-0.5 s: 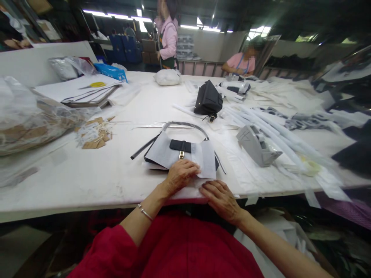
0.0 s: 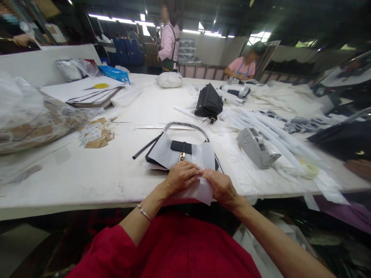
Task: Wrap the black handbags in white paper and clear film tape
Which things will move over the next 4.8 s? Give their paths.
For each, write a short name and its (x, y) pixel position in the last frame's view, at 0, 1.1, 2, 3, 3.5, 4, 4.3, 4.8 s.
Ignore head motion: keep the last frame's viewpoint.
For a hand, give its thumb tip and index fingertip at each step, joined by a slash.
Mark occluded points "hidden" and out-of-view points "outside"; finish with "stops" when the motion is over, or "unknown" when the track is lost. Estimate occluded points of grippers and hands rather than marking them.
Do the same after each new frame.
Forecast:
white paper strip: (204, 179) (206, 180) (204, 163) (205, 159) (205, 157) (205, 158) (204, 157) (209, 162)
piece of clear tape: hidden hidden hidden hidden hidden (278, 149) (273, 161) (199, 152)
left hand: (197, 175)/(201, 174) (197, 171)/(198, 173) (193, 162)/(195, 163) (207, 175)/(203, 160) (206, 170)/(202, 159) (206, 169)/(203, 159) (206, 170)/(203, 160) (209, 175)/(203, 159)
right hand: (207, 179)/(199, 176) (205, 180)/(198, 182) (197, 148)/(198, 150) (222, 134)/(221, 135) (274, 140)/(273, 142) (282, 144)/(284, 151) (277, 164)/(279, 169) (201, 154)/(203, 153)

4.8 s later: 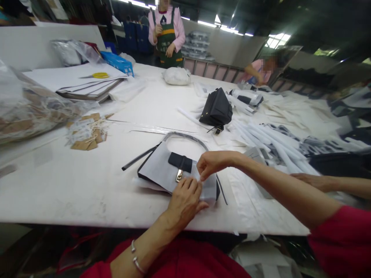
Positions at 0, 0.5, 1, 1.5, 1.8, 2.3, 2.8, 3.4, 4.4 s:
white paper strip: (209, 185) (208, 181) (209, 183) (204, 178) (204, 172) (201, 166) (205, 167) stops
piece of clear tape: (199, 178) (199, 167) (199, 172) hidden hidden hidden hidden hidden hidden
left hand: (207, 205)/(202, 184) (208, 207)/(201, 183) (208, 207)/(202, 183) (210, 208)/(205, 184) (168, 181)/(172, 167) (155, 191)/(164, 176) (151, 188)/(162, 181) (146, 189)/(162, 182) (153, 188)/(157, 179)
right hand: (201, 180)/(204, 178) (198, 154)/(197, 148) (193, 162)/(191, 160) (196, 169)/(194, 158) (196, 200)/(194, 181) (199, 188)/(194, 169) (173, 184)/(159, 176) (168, 185)/(162, 175) (152, 206)/(156, 182)

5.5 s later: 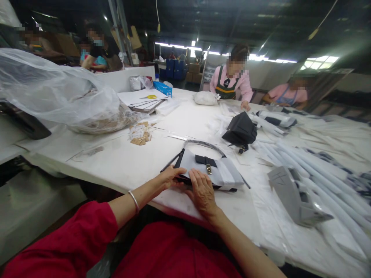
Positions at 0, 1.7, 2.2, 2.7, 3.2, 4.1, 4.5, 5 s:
black handbag with white paper cover and gold clasp: (207, 170) hidden hidden (196, 155) (189, 146) (188, 145) (191, 147) (199, 154)
white paper strip: (228, 172) hidden hidden (214, 150) (202, 137) (200, 136) (203, 138) (221, 150)
white paper strip: hidden (266, 187) (263, 185) (261, 181) (216, 184) (202, 173) (196, 168) (196, 184)
right hand: (187, 187)/(189, 172) (258, 182)/(258, 176) (253, 185)/(256, 175) (258, 176)/(260, 180) (221, 189)/(221, 182) unknown

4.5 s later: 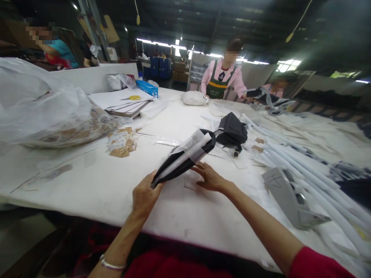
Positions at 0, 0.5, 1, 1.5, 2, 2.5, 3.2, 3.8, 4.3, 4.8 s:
black handbag with white paper cover and gold clasp: (184, 157) (194, 165) (196, 177) (198, 175) (199, 176) (207, 177) stops
white paper strip: (197, 146) (218, 158) (220, 179) (223, 178) (226, 177) stops
white paper strip: (191, 180) (193, 200) (194, 211) (197, 212) (184, 153) (188, 176) (190, 183) (190, 181) (189, 189) (190, 178)
left hand: (161, 179)/(157, 170) (171, 182)/(174, 173) (175, 194)/(183, 186) (187, 190)/(193, 183) (187, 192)/(192, 184) (185, 196)/(191, 186) (190, 200)/(192, 188) (185, 197)/(194, 190) (185, 195)/(195, 190) (185, 197)/(192, 191)
right hand: (199, 184)/(190, 170) (199, 205)/(193, 203) (192, 157)/(193, 157) (187, 158)/(190, 156) (186, 157)/(187, 155) (196, 185)/(191, 186) (205, 224)/(196, 220) (192, 213)/(193, 218) (191, 226)/(188, 232) (194, 196)/(192, 194)

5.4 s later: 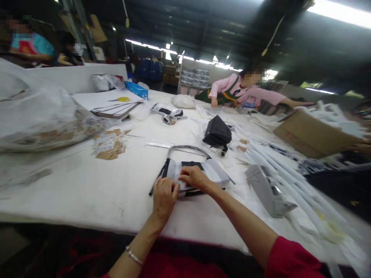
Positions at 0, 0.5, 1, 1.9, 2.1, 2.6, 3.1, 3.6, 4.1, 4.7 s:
white paper strip: (176, 175) (176, 175) (176, 177) (184, 176) (185, 176) (182, 176) (180, 179) (176, 177) (176, 177) (178, 174)
piece of clear tape: hidden hidden hidden hidden (282, 193) (291, 210) (279, 207) (176, 183) (177, 178) (179, 176)
left hand: (176, 184)/(175, 188) (174, 182)/(174, 188) (182, 194)/(185, 188) (179, 197)/(187, 188) (179, 197)/(187, 188) (177, 197)/(186, 188) stops
right hand: (179, 179)/(180, 180) (179, 178)/(181, 180) (179, 179)/(180, 181) (287, 193)/(286, 201) (281, 190)/(281, 196) (298, 208)/(303, 215) (271, 201)/(274, 209) (182, 184)/(183, 184) (177, 171)/(175, 164) (203, 160)/(203, 148)

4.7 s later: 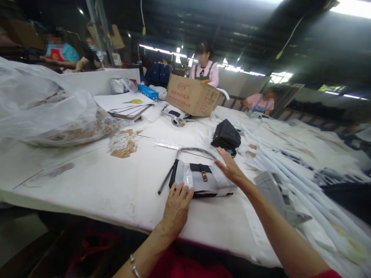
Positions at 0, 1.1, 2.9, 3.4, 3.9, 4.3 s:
black handbag with white paper cover and gold clasp: (202, 178) (204, 182) (206, 190) stops
white paper strip: (187, 175) (188, 183) (188, 197) stops
piece of clear tape: (188, 177) (188, 181) (188, 191) (188, 191) hidden hidden
brown hang tag with string: hidden hidden hidden (118, 161) (174, 220) (181, 212)
left hand: (184, 199)/(194, 189) (175, 188)/(175, 180) unknown
right hand: (212, 163)/(213, 152) (233, 184)/(231, 181) unknown

